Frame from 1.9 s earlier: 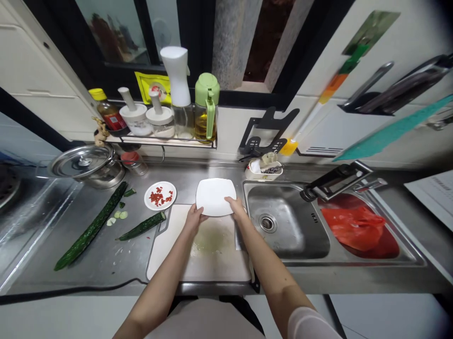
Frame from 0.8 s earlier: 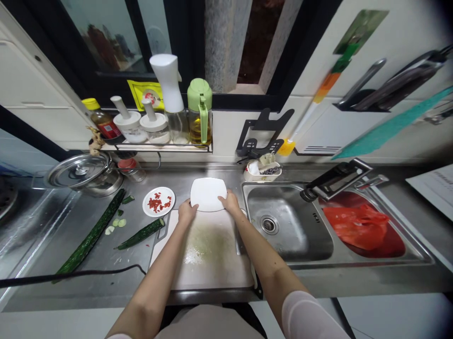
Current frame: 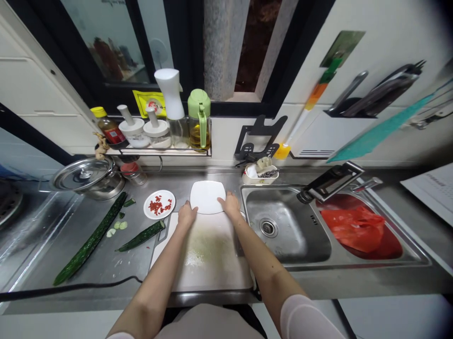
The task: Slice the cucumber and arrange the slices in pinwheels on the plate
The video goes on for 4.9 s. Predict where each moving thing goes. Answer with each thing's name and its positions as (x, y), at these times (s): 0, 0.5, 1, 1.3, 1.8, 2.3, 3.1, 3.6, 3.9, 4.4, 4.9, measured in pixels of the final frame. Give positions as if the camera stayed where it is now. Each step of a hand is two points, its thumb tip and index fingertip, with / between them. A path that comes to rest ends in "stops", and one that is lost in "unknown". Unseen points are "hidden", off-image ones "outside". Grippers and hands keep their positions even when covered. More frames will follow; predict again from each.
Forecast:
short cut cucumber: (142, 236) (142, 236) (142, 236) (145, 233) (144, 232) (170, 245) (179, 250) stops
black-handled cleaver: (241, 247) (241, 247) (241, 247) (245, 246) (244, 247) (245, 247) (243, 246) (227, 231) (209, 238) (206, 240) (205, 244)
left hand: (196, 206)/(191, 203) (198, 220)/(197, 214) (155, 234)/(156, 229) (153, 235)/(152, 224) (149, 236)/(151, 224) (176, 251)/(177, 236) (185, 256)/(187, 242) (186, 255)/(188, 241) (189, 254)/(189, 240) (191, 248)/(195, 235) (192, 248)/(196, 237)
right hand: (219, 198)/(226, 193) (254, 221)/(255, 215) (258, 249)/(261, 249) (248, 254)/(254, 248) (247, 256)/(252, 249) (248, 257)/(252, 249) (246, 252)/(249, 246) (228, 241)/(228, 236) (215, 249)/(215, 246) (212, 251)/(213, 249) (211, 254)/(210, 250)

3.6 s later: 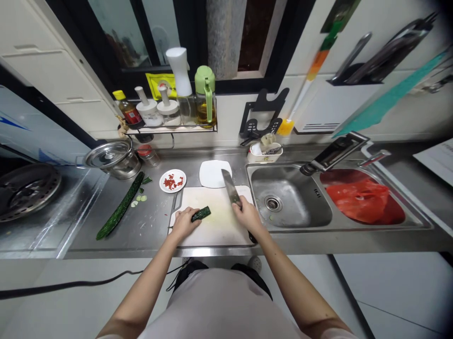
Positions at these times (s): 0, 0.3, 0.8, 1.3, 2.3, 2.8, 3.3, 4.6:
black-handled cleaver: (235, 197) (219, 204) (216, 206) stops
right hand: (235, 204)/(235, 202) (225, 212)/(225, 211) (222, 215)/(222, 214) (221, 216)/(220, 215) (222, 219)/(220, 218) stops

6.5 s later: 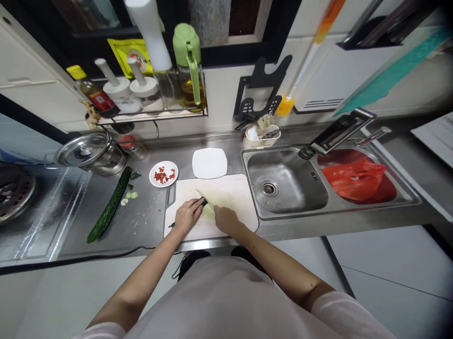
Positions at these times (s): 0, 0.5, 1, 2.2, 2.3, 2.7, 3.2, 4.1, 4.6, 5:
short cut cucumber: (189, 211) (189, 211) (189, 211) (176, 226) stops
black-handled cleaver: (211, 204) (210, 204) (210, 204) (218, 204) (218, 204) (223, 202) (227, 204) (220, 205) (225, 206) (229, 206)
thin cucumber slice: hidden hidden hidden hidden hidden (203, 193) (194, 190) (181, 186) stops
left hand: (201, 206)/(205, 199) (201, 206)/(204, 199) (201, 206)/(204, 199) (205, 194)/(207, 196) stops
right hand: (219, 215)/(215, 212) (218, 214)/(214, 210) (217, 213)/(214, 210) (217, 211)/(218, 210) (217, 210)/(218, 210) (221, 209)/(222, 209) (226, 210)/(228, 211) (220, 213)/(223, 212) (224, 212)/(228, 212) (227, 213)/(232, 214)

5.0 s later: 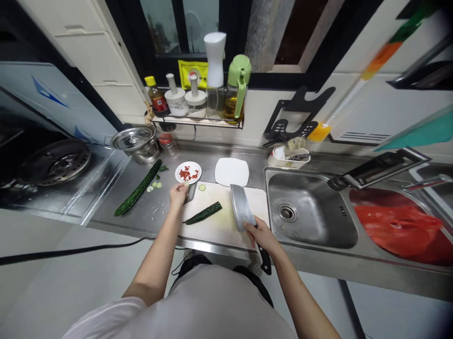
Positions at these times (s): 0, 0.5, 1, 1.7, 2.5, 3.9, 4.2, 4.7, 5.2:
short cut cucumber: (205, 214) (205, 214) (212, 212) (216, 210) (215, 208) (215, 210) (214, 209) (214, 209) (208, 218)
black-handled cleaver: (245, 216) (244, 216) (235, 215) (227, 212) (228, 215) (225, 212) (228, 216) (226, 213) (225, 213)
left hand: (193, 185)/(191, 186) (175, 189)/(173, 185) (217, 211)/(218, 203) stops
right hand: (243, 222)/(247, 225) (242, 222)/(245, 224) (239, 223)/(237, 224) (232, 222)/(230, 220) stops

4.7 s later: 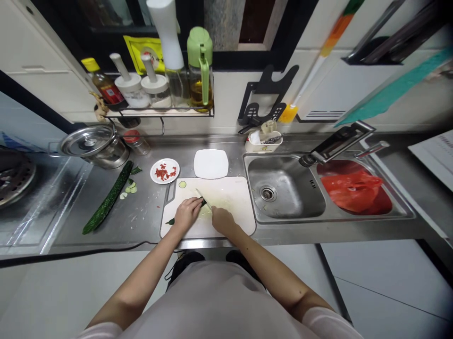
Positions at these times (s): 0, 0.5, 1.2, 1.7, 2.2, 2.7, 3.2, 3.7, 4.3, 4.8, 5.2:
short cut cucumber: (188, 211) (184, 221) (181, 226) (179, 233) (171, 238) (171, 238) (171, 238) (171, 238) (171, 238) (171, 238) (179, 218)
black-handled cleaver: (210, 205) (209, 206) (219, 210) (225, 208) (227, 209) (227, 208) (230, 205) (232, 202) (232, 202) (232, 204) (225, 204)
thin cucumber slice: hidden hidden hidden (211, 198) (213, 205) (216, 205) (191, 191) (185, 184) stops
left hand: (200, 204)/(203, 199) (200, 204)/(203, 199) (197, 200)/(197, 193) (209, 207)/(209, 195) (214, 213)/(213, 207) (214, 210)/(215, 210) (187, 189)/(189, 189) (181, 185)/(180, 182) (181, 183)/(182, 182) (180, 189)/(180, 186) (192, 202)/(194, 201)
right hand: (216, 215)/(212, 212) (216, 215)/(213, 213) (229, 218)/(225, 216) (231, 214)/(228, 203) (234, 215)/(229, 203) (234, 215)/(231, 203) (240, 215)/(238, 202) (241, 212)/(240, 202) (240, 211)/(238, 203) (239, 213)/(238, 205) (230, 210)/(229, 207)

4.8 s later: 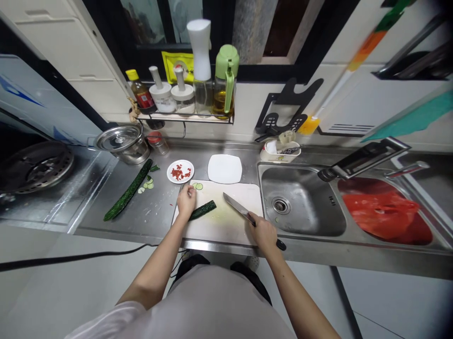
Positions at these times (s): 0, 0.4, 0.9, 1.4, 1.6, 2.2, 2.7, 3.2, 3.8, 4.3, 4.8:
black-handled cleaver: (243, 211) (236, 211) (224, 207) (220, 206) (220, 207) (223, 215) (221, 210) (223, 215) (219, 210) (219, 209) (222, 216)
left hand: (194, 190)/(193, 188) (204, 204)/(205, 204) (211, 208)/(214, 203) stops
right hand: (250, 221)/(249, 214) (241, 216)/(240, 213) (227, 213)/(228, 214) (225, 215)/(224, 214) (225, 216)/(224, 214) (229, 225)/(228, 223) (226, 220)/(224, 219) (229, 225)/(227, 223) (225, 220)/(223, 218) (224, 219)/(221, 217) (229, 228)/(226, 227)

